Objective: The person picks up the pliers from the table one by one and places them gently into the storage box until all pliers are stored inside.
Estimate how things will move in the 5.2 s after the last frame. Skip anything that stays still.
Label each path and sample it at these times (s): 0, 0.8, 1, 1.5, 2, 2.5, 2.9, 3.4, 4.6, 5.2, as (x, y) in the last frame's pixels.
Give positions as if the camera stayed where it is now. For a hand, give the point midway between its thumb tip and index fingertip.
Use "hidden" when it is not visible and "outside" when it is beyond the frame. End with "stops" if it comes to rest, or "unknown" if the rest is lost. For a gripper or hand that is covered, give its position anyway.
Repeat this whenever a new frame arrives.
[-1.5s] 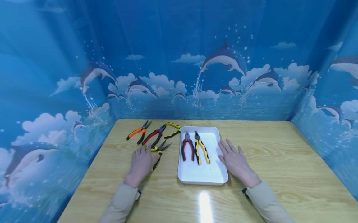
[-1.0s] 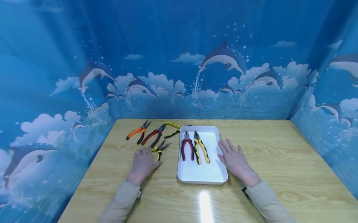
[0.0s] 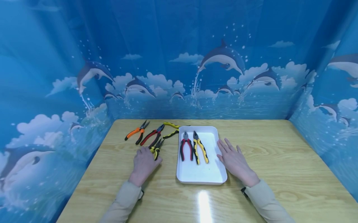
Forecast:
yellow needle-nose pliers: (156, 150) (161, 140) (164, 138) (175, 137) (188, 139) (198, 144) (202, 146) (203, 149) (207, 148) (210, 143)
left hand: (153, 156) (157, 145) (160, 144) (171, 142) (185, 144) (195, 146) (199, 150) (203, 155) (199, 152) (200, 146)

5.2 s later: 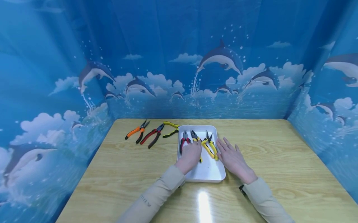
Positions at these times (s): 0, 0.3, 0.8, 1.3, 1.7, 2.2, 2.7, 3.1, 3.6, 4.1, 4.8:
red and black long-handled pliers: (157, 133) (157, 133) (157, 133) (157, 133) (157, 133) (157, 131) (157, 133) (156, 137) (155, 141) (156, 144) (156, 147)
left hand: (199, 145) (199, 141) (187, 140) (169, 136) (158, 133) (154, 136) (154, 140) (153, 143) (153, 148) (153, 153) (152, 157)

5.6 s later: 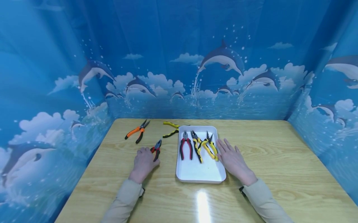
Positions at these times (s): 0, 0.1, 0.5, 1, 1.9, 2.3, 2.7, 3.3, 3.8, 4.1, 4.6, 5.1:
red and black long-handled pliers: (157, 149) (157, 149) (156, 149) (157, 148) (160, 145) (161, 145) (164, 145) (174, 142) (183, 142) (189, 145) (192, 149) (194, 151)
left hand: (153, 159) (153, 158) (153, 158) (154, 156) (156, 154) (157, 153) (159, 152) (169, 149) (178, 150) (184, 152) (187, 154) (190, 161)

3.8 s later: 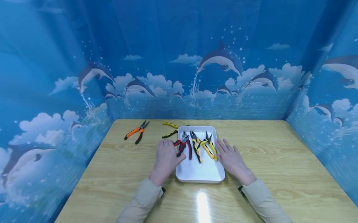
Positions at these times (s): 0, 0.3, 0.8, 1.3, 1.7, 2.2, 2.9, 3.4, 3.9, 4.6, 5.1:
red and black long-handled pliers: (182, 142) (188, 145) (191, 149) (193, 151) (193, 153) stops
left hand: (177, 150) (183, 152) (187, 154) (189, 160) (190, 164) (190, 164) (187, 156) (180, 151) (169, 145) (148, 134) (137, 131)

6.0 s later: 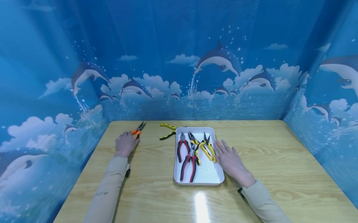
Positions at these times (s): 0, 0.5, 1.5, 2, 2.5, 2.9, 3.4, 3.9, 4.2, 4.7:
orange and black needle-nose pliers: (138, 132) (138, 134) (139, 140) (142, 143) (144, 145) (146, 147) (148, 149) (150, 152) stops
left hand: (134, 137) (134, 140) (137, 147) (140, 151) (142, 153) (144, 155) (146, 158) (148, 161) stops

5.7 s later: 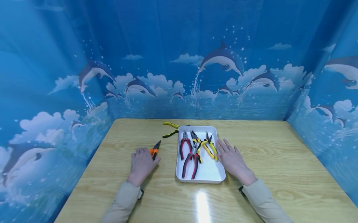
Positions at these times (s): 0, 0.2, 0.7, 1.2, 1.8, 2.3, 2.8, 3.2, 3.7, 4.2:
orange and black needle-nose pliers: (154, 151) (155, 149) (160, 146) (173, 145) (194, 148) (205, 152) (208, 155) (211, 157) stops
left hand: (152, 157) (153, 156) (157, 153) (171, 151) (191, 152) (202, 153) (205, 158) (209, 163) (208, 168) (211, 170)

